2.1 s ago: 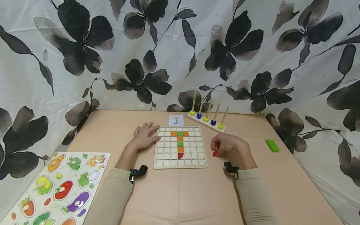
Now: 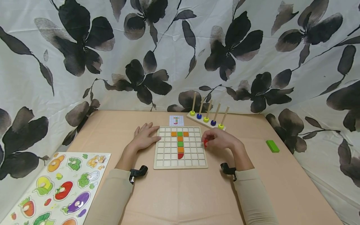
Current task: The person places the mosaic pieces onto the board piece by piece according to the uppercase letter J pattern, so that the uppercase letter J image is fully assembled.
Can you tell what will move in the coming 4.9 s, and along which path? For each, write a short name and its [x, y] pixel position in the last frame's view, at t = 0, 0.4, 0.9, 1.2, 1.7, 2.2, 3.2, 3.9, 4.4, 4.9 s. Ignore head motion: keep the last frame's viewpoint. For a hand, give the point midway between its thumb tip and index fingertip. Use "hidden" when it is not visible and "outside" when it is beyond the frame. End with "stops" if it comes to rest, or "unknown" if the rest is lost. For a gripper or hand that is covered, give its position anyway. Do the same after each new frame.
red quarter-circle mosaic piece: [206, 143] [201, 144] [197, 148] [194, 150] [187, 153] [178, 152] [172, 153] [173, 154] stops
right hand: [203, 145] [198, 145] [195, 148] [192, 151] [185, 155] [177, 153] [170, 155] [170, 157] [172, 158] [174, 159]

